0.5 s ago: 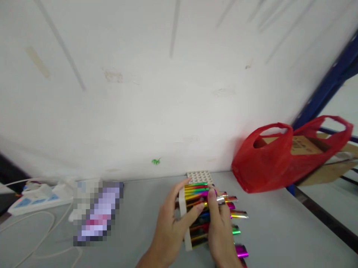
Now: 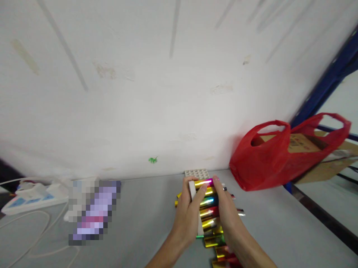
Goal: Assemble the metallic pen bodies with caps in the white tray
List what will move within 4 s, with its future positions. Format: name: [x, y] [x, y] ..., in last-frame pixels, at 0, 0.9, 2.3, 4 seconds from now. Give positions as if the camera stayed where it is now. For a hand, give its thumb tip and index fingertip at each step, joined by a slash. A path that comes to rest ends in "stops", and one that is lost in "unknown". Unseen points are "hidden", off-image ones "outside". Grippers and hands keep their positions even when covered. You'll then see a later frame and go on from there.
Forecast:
white slotted tray: [196, 208] [198, 203] [201, 209] [161, 206]
bunch of colorful metallic pen bodies: [209, 206] [211, 203] [212, 208] [199, 221]
left hand: [206, 184]/[200, 182] [207, 180]/[203, 179] [201, 183]/[195, 185] [165, 184]/[166, 182]
right hand: [213, 177]/[203, 186] [213, 181]/[210, 181] [215, 186]/[209, 186] [201, 196]/[203, 207]

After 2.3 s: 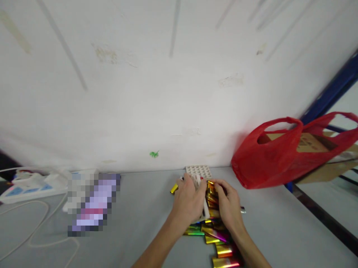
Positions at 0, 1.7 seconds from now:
white slotted tray: [202, 205] [161, 200]
bunch of colorful metallic pen bodies: [213, 205] [199, 217]
left hand: [202, 179]/[196, 181] [166, 179]/[166, 177]
right hand: [216, 183]/[210, 182] [203, 192]/[204, 204]

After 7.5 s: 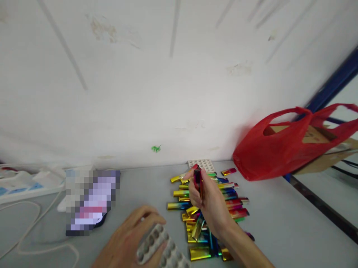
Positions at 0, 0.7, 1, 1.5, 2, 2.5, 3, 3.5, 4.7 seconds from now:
white slotted tray: [162, 252] [171, 258] [166, 259] [166, 259] [166, 259] [166, 259] [166, 259] [164, 259] [171, 248]
bunch of colorful metallic pen bodies: [207, 211] [207, 211] [207, 211] [210, 209] [214, 206] [216, 206] stops
magenta and gold pen body with black top: [199, 182] [212, 227] [245, 248] hidden hidden hidden [241, 208] [195, 191] [190, 215]
left hand: [160, 234]/[162, 229] outside/[157, 245] [170, 230]/[167, 212] [199, 240]/[203, 185] [210, 238]/[209, 183] [214, 235]/[209, 183] [199, 211]/[196, 177] outside/[163, 259] [177, 257]/[174, 249]
right hand: [201, 167]/[188, 180] [198, 222]/[197, 232] [219, 263]/[213, 234] [208, 259]/[196, 227] [217, 248]/[203, 220] [220, 245]/[214, 205] [223, 198]/[222, 209] [189, 180]/[188, 194] [194, 197]/[189, 234]

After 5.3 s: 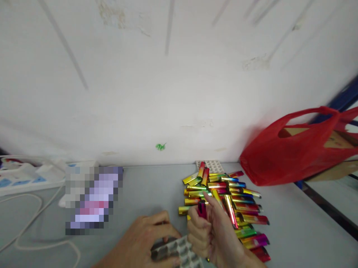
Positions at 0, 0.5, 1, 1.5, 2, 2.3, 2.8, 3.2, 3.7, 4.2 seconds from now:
white slotted tray: [177, 255] [174, 254] [174, 253] [176, 257] [178, 263] [175, 265] outside [173, 262] [172, 258] [168, 254]
magenta and gold pen body with black top: [202, 213] [202, 222] [204, 216] [203, 212] [182, 233] [164, 247] [153, 251] [148, 249] [147, 244] [145, 238]
magenta and gold pen body with black top: hidden hidden hidden hidden hidden hidden hidden hidden [198, 222] [199, 207]
left hand: [176, 266]/[178, 252] [174, 261]/[176, 250] outside/[171, 246] outside/[158, 254] outside/[171, 251] outside/[162, 256] outside/[158, 256] outside/[163, 250] [160, 266]/[161, 246] [159, 255]/[161, 241]
right hand: [203, 194]/[208, 228] [203, 208]/[208, 239] [204, 200]/[209, 232] [204, 196]/[200, 221] [179, 232]/[176, 237] [162, 258]/[160, 247] [152, 265]/[147, 249] [190, 230]/[181, 226] [194, 225]/[189, 222] [198, 197]/[202, 200]

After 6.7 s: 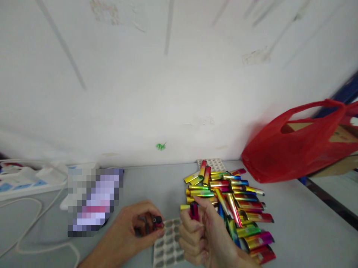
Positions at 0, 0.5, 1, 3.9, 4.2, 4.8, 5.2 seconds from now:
white slotted tray: [171, 243] [173, 242] [174, 242] [177, 240] stops
magenta and gold pen body with black top: [194, 213] [191, 206] [172, 216] [167, 220] stops
left hand: [164, 230]/[161, 228] [163, 229]/[163, 216] [167, 238]/[167, 226] [169, 224]/[160, 234] stops
right hand: [194, 197]/[202, 229] [192, 191]/[184, 212] [169, 222]/[166, 215] unknown

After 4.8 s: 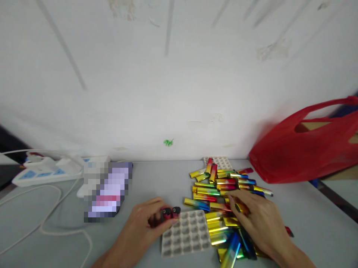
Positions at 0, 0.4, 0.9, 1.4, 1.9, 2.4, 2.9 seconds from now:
right hand: [231, 199]/[225, 196] [232, 187]/[223, 187] [224, 178]/[225, 177] [207, 194]/[207, 197] [227, 207]/[222, 205] [211, 192]/[206, 187] [204, 195]/[200, 186]

